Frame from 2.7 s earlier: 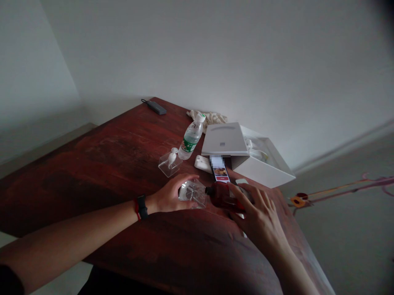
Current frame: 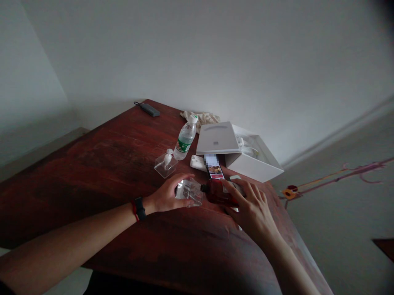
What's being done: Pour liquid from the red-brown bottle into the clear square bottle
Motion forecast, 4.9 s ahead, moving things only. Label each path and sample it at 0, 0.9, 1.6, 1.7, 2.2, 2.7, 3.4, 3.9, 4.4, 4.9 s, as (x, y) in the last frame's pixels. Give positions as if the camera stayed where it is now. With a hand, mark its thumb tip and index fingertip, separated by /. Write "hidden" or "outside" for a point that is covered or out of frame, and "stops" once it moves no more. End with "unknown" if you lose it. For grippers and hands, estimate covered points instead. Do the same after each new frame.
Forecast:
red-brown bottle: (223, 193) (224, 193) (224, 193) (224, 193) (224, 193) (224, 193) (224, 193) (223, 194) (219, 195) (232, 192)
right hand: (228, 200)/(222, 179) (228, 201)/(222, 180) (229, 200)/(223, 179) (229, 200)/(222, 179) (229, 200)/(222, 180) (229, 200)/(222, 179) (229, 200)/(223, 179) (227, 201)/(223, 179) (223, 203)/(221, 181) (222, 205)/(233, 179)

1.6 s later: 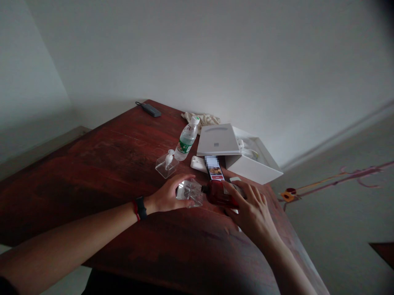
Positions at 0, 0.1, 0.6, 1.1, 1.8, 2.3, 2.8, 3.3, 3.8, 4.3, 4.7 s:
red-brown bottle: (224, 194) (224, 194) (224, 194) (224, 194) (224, 194) (224, 195) (220, 197) (233, 194) (261, 190) (272, 191) (268, 190)
left hand: (195, 205)/(195, 178) (195, 205)/(195, 178) (195, 204)/(195, 178) (195, 205)/(196, 178) (195, 205)/(196, 178) (195, 204)/(196, 178) (192, 208)/(194, 180) (191, 209)/(191, 183) (191, 203)/(192, 179) (194, 200)/(195, 172) (188, 198)/(184, 172)
right hand: (229, 201)/(224, 180) (229, 201)/(223, 180) (229, 201)/(223, 181) (229, 202)/(223, 180) (229, 202)/(223, 180) (227, 202)/(224, 181) (223, 205)/(222, 182) (223, 207)/(233, 181) (256, 194)/(258, 185) (261, 193)/(270, 188) (257, 194)/(267, 186)

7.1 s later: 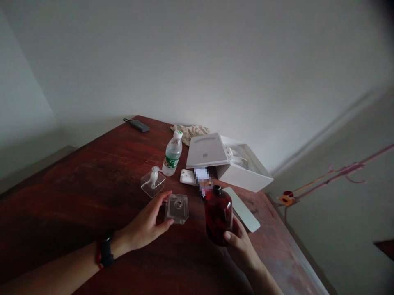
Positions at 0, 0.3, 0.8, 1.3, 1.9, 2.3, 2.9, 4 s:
red-brown bottle: (219, 216) (219, 219) (208, 220) (208, 218) (210, 223) (211, 216) stops
clear square bottle: (177, 208) (177, 209) (177, 210) (176, 210) (173, 212) (172, 214) (173, 215) (172, 217)
left hand: (171, 221)/(172, 192) (169, 220)/(173, 193) (169, 221)/(174, 194) (172, 226)/(173, 193) (173, 227)/(173, 200) (170, 228)/(174, 200) (170, 229)/(177, 196) (171, 232)/(177, 197)
right hand: (225, 235)/(218, 209) (224, 238)/(217, 212) (212, 243)/(210, 209) (209, 238)/(214, 207) (213, 244)/(213, 209) (213, 236)/(212, 203) (214, 235)/(210, 201) (216, 232)/(207, 200)

